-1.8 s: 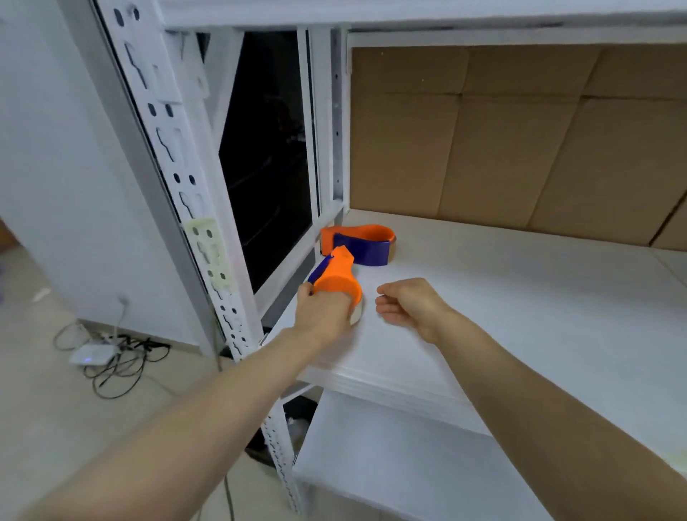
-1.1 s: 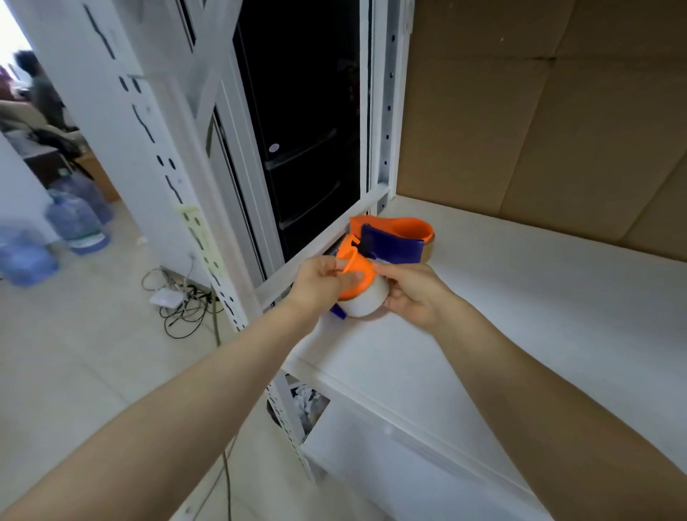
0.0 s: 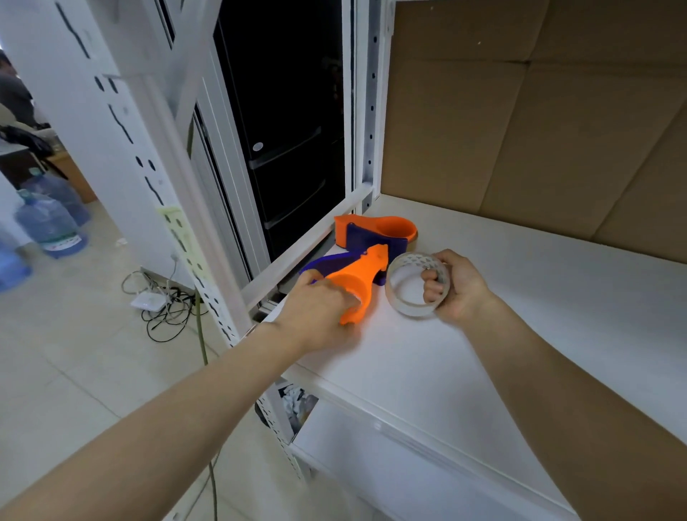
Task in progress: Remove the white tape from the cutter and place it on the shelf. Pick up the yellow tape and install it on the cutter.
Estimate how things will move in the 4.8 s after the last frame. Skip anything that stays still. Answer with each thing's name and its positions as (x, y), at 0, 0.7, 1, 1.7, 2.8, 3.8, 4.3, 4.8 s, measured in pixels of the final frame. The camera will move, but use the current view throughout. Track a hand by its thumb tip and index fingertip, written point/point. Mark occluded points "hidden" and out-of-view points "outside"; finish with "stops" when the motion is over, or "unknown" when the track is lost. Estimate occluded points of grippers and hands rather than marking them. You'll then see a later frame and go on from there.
white tape roll: (416, 285) (484, 371) outside hidden hidden hidden hidden hidden
left hand: (353, 318)/(352, 308) (456, 370)/(478, 387) outside unknown
right hand: (430, 261)/(423, 266) (493, 407)/(488, 389) outside unknown

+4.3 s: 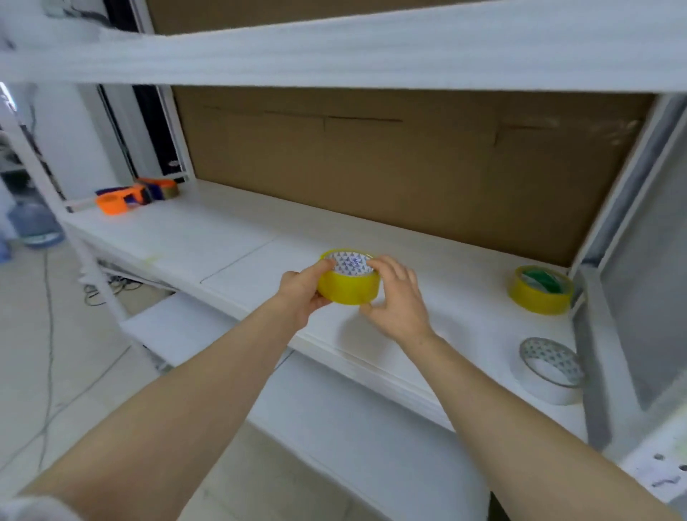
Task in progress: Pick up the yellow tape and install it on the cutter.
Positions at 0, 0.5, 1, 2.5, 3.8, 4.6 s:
orange and blue tape cutter: (120, 199) (120, 199) (120, 199) (132, 199) (139, 192) (138, 192)
yellow tape roll with white patterned core: (349, 277) (138, 265) (87, 240) (137, 186) (132, 191) (125, 194)
left hand: (335, 260)/(318, 273) (98, 268)/(104, 271) (70, 248)/(72, 250) (114, 200)/(107, 180) (113, 173)/(119, 180) (115, 179)/(132, 189)
right hand: (362, 303)/(367, 259) (128, 262)/(148, 258) (85, 225)/(92, 232) (132, 178)/(138, 187) (121, 176)/(136, 182) (118, 185)/(125, 184)

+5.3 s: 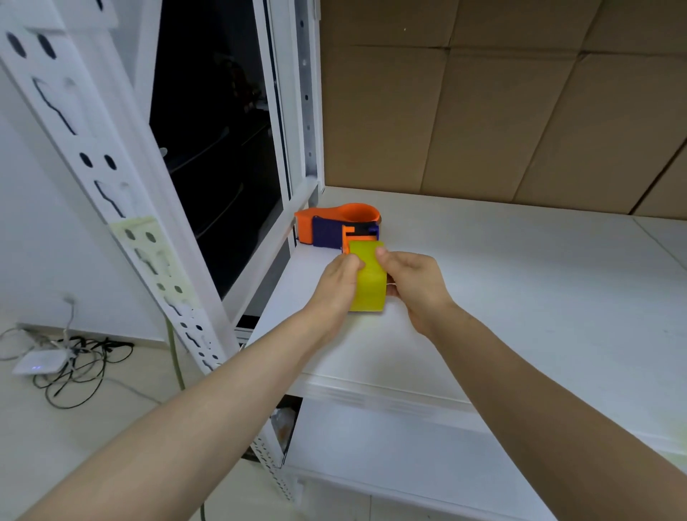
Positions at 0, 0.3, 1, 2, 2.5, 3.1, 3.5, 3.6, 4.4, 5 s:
left hand: (363, 259)/(373, 269) (355, 256)/(366, 266) (368, 268)/(383, 264) (364, 263)/(373, 273) (354, 255)/(366, 268) (373, 258)/(375, 264) (371, 275)/(377, 280) (368, 268)/(371, 277) (370, 263)/(374, 265) (363, 270)/(376, 276)
right hand: (376, 248)/(369, 259) (373, 269)/(369, 266) (379, 260)/(368, 269) (388, 264)/(374, 276) (376, 292)/(370, 282) (380, 297)/(373, 282) (382, 255)/(373, 273) (384, 267)/(375, 263) (376, 302)/(381, 299) (376, 286)/(371, 278)

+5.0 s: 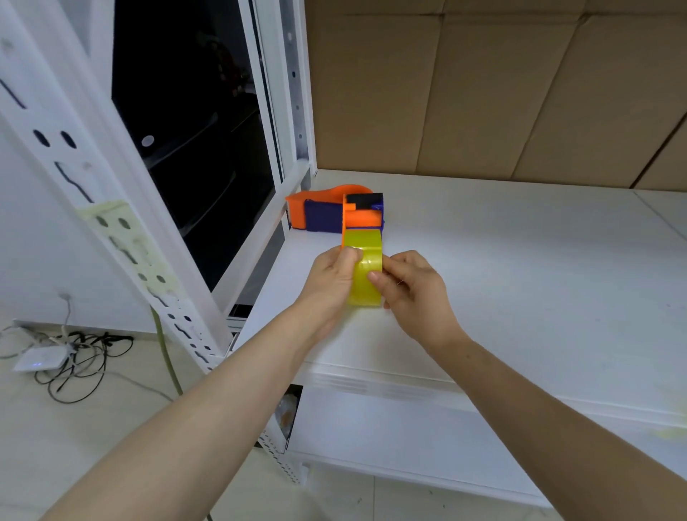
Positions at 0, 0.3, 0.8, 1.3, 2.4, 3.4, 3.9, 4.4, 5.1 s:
orange and blue tape cutter: (363, 228) (363, 228) (364, 228) (364, 227) (358, 227) (379, 238) (380, 242) (394, 241) (412, 246)
yellow tape roll with white patterned core: (364, 267) (363, 267) (362, 268) (365, 267) (368, 260) (372, 270) (367, 273) (381, 273) (392, 275)
left hand: (357, 253)/(371, 259) (356, 247)/(368, 255) (361, 254)/(368, 253) (366, 279)/(376, 258) (385, 255)/(387, 244) (389, 263)/(389, 262) (387, 253)/(376, 271) (396, 259)/(390, 269) (406, 261)/(404, 266)
right hand: (371, 269)/(366, 262) (367, 278)/(365, 265) (369, 285)/(365, 273) (374, 274)/(376, 255) (369, 223)/(368, 220) (389, 211)/(396, 211) (388, 223)/(396, 226) (411, 225)/(411, 228) (429, 233)/(440, 234)

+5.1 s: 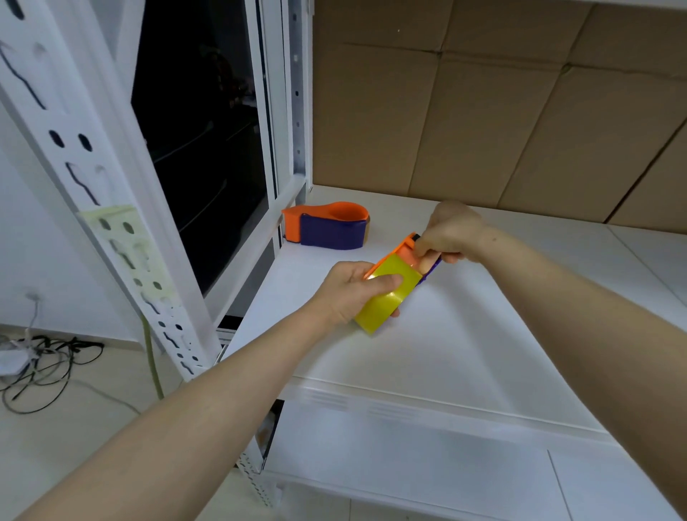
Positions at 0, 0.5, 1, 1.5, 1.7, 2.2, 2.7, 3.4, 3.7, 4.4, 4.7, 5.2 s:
orange and blue tape cutter: (407, 265) (409, 266) (406, 276) (407, 276) (409, 277) (408, 282) (408, 289) (407, 302) (400, 309) (409, 301) (412, 286) (400, 277)
yellow tape roll with white patterned core: (386, 293) (388, 292) (379, 293) (380, 293) (380, 294) (379, 295) (378, 298) (377, 298) (378, 313) (374, 296) stops
left hand: (400, 280)/(398, 285) (410, 259)/(390, 287) (401, 279)/(396, 285) (397, 275)/(394, 280) (399, 274)/(396, 280) (401, 272)/(399, 281) (400, 261)/(392, 276) (408, 260)/(407, 226) (434, 301)/(420, 292) (404, 256)/(388, 263) (394, 265)/(391, 270) (379, 261)/(376, 281)
right hand: (422, 254)/(433, 255) (430, 244)/(436, 249) (422, 237)/(431, 250) (425, 256)/(425, 245) (427, 261)/(431, 250) (414, 268)/(425, 260) (428, 275)/(433, 272) (429, 288)/(432, 286) (428, 291)/(433, 291) (427, 277)/(436, 291) (422, 249)/(430, 260) (422, 228)/(427, 242)

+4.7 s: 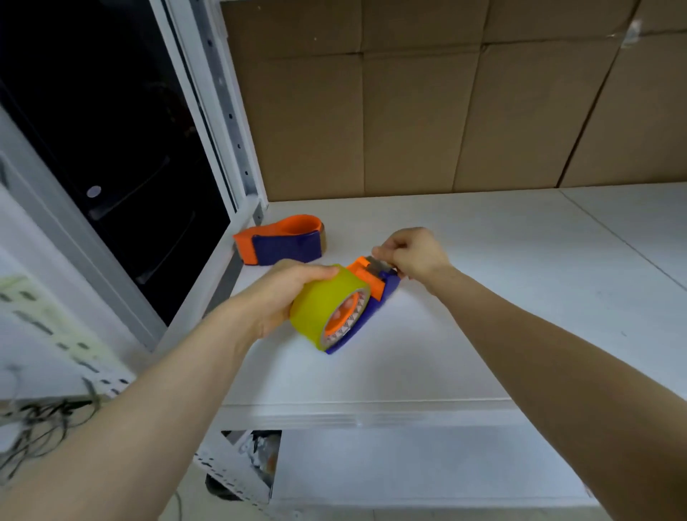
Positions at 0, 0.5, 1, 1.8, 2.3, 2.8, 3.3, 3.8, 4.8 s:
orange and blue tape cutter: (364, 290) (348, 284) (347, 284) (346, 285) (345, 285) (352, 284) stops
left hand: (341, 272)/(342, 277) (324, 272)/(327, 292) (317, 272)/(323, 289) (317, 272)/(320, 299) (317, 271)/(323, 301) (317, 267)/(323, 292) (321, 267)/(327, 296) (320, 271)/(323, 303) (319, 270)/(324, 297)
right hand: (373, 249)/(382, 259) (367, 229)/(377, 241) (369, 230)/(378, 246) (362, 250)/(371, 259) (369, 238)/(369, 243) (370, 252)/(371, 258) (368, 245)/(374, 257) (366, 247)/(374, 256) (378, 255)/(376, 260)

